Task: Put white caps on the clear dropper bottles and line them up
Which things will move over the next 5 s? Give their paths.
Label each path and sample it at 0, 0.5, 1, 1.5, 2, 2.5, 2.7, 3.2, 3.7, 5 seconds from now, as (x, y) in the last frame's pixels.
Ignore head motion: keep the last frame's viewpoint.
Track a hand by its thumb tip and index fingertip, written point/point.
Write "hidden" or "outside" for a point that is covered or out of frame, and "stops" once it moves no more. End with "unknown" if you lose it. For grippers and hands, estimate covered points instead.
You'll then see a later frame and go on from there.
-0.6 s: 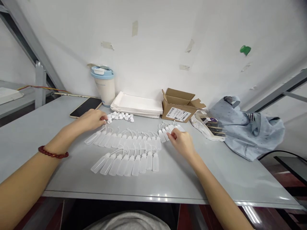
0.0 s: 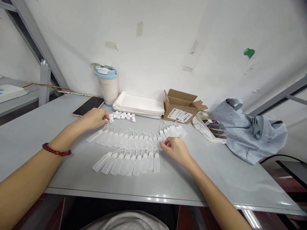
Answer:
clear dropper bottle: (160, 144) (162, 141) (164, 139) (153, 145) (155, 143) (156, 142) (156, 142) (156, 144) (157, 141) (158, 144)
small white cap: (107, 119) (108, 120) (126, 121) (147, 139) (147, 141) (149, 140) (149, 139) (148, 142) (152, 139) (150, 144)
left hand: (107, 121)/(108, 121) (107, 121)/(107, 121) (127, 121)/(125, 119) (148, 139)/(150, 141) (149, 141)/(145, 142) (151, 146)/(148, 146) (150, 143)/(148, 139) (151, 143)/(146, 143) (152, 146)/(147, 147) (151, 143)/(147, 157)
right hand: (162, 143)/(165, 150) (163, 144)/(166, 151) (162, 138)/(165, 143) (154, 151)/(156, 149) (158, 148)/(153, 141) (161, 141)/(152, 143) (161, 142)/(154, 142) (159, 147)/(155, 142) (163, 140)/(157, 143) (160, 146)/(156, 141)

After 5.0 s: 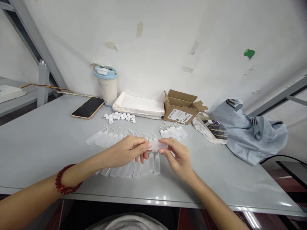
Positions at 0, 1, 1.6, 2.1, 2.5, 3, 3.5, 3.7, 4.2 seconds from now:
clear dropper bottle: (158, 146) (161, 138) (172, 135) (171, 138) stops
clear dropper bottle: (157, 164) (157, 164) (157, 164) (157, 164) (157, 165) (158, 164) (155, 148) (155, 146) (155, 151)
small white cap: (150, 146) (155, 137) (168, 130) hidden hidden hidden hidden hidden hidden
small white cap: hidden hidden hidden (114, 117) (125, 121) (128, 123) (139, 134) (146, 142) (151, 143)
left hand: (151, 145)/(147, 159) (142, 132)/(141, 134) (113, 121)/(113, 122) (116, 119)/(116, 116) (127, 122)/(124, 127) (131, 123)/(129, 127) (143, 134)/(143, 135) (149, 145)/(149, 143) (153, 145)/(152, 141)
right hand: (161, 148)/(157, 143) (164, 138)/(163, 141) (169, 135)/(169, 133) (171, 137)/(172, 145) (160, 164)/(173, 167) (159, 164)/(171, 170) (160, 152)/(169, 161) (159, 150)/(169, 159) (153, 155)/(159, 162)

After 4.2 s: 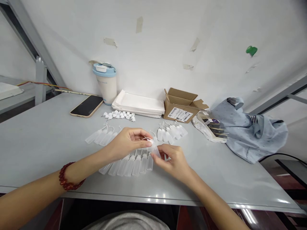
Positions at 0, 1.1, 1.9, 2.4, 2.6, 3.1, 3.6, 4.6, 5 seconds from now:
clear dropper bottle: (155, 149) (155, 148) (156, 149) (159, 151) (160, 147) (158, 149) (159, 148) (159, 148) (155, 157)
small white cap: (151, 142) (149, 146) (152, 148) (153, 149) (152, 147) (152, 148) (152, 147) (151, 149) (148, 157)
left hand: (153, 143)/(152, 140) (153, 145)/(148, 151) (155, 146)/(151, 154) (153, 152)/(155, 151) (154, 149)/(153, 150) (153, 151)/(152, 153) (154, 145)/(151, 156) (153, 152)/(142, 158) (153, 161)/(140, 167)
right hand: (153, 154)/(159, 160) (156, 153)/(152, 149) (160, 147)/(157, 157) (160, 143)/(159, 160) (158, 146)/(156, 150) (160, 142)/(163, 156) (158, 150)/(154, 148) (159, 151)/(154, 149) (157, 151)/(162, 163)

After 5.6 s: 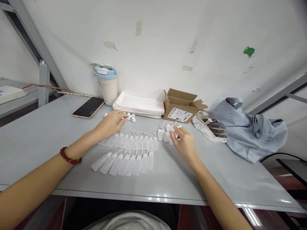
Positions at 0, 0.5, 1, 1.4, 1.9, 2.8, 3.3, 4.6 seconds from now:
clear dropper bottle: (173, 132) (164, 137) hidden hidden hidden hidden hidden hidden
small white cap: (169, 128) (160, 132) hidden hidden hidden hidden hidden hidden
small white cap: hidden hidden (132, 122) (137, 124) (147, 135) (150, 139) (150, 141) (151, 138)
left hand: (126, 119)/(128, 119) (134, 123)/(137, 125) (133, 123)/(135, 122) (139, 125)/(138, 124) (150, 135)/(149, 135) (151, 141)/(150, 144) (153, 144)/(151, 141) (155, 141)/(151, 147)
right hand: (172, 132)/(171, 129) (162, 137)/(158, 136) (157, 143)/(160, 149) (158, 145)/(162, 151) (158, 144)/(162, 147) (159, 144)/(156, 140) (160, 138)/(160, 150) (160, 142)/(156, 138)

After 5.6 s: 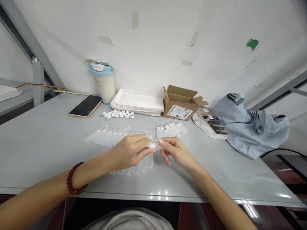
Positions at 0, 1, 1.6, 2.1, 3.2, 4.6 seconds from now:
clear dropper bottle: (157, 146) (157, 144) (157, 142) (157, 143) (180, 130) hidden
clear dropper bottle: (150, 161) (150, 161) (150, 161) (150, 161) (150, 161) (155, 154)
left hand: (153, 149)/(149, 153) (152, 147)/(146, 152) (153, 142)/(147, 155) (152, 144)/(150, 152) (116, 114)/(119, 114) (129, 119)/(132, 118)
right hand: (158, 140)/(158, 152) (160, 138)/(161, 149) (160, 144)/(154, 141) (163, 144)/(155, 143) (179, 124)/(183, 126) (155, 152)/(162, 158)

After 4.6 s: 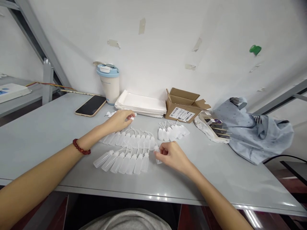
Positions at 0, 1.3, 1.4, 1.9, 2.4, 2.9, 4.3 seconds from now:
clear dropper bottle: (157, 155) (155, 144) (157, 143) (159, 142) (158, 143) (158, 142) (159, 147)
small white cap: (132, 118) (151, 140) (152, 140) (152, 140) (153, 141) (153, 141) (154, 147)
left hand: (133, 119)/(135, 119) (153, 141)/(154, 143) (153, 141)/(154, 142) (155, 141)/(154, 144) (155, 145)/(155, 142) (156, 144)/(154, 143) (154, 149)/(151, 153)
right hand: (157, 153)/(164, 159) (158, 146)/(155, 141) (158, 145)/(153, 144) (158, 145)/(154, 142) (160, 142)/(154, 144) (159, 143)/(155, 143) (161, 141)/(163, 155)

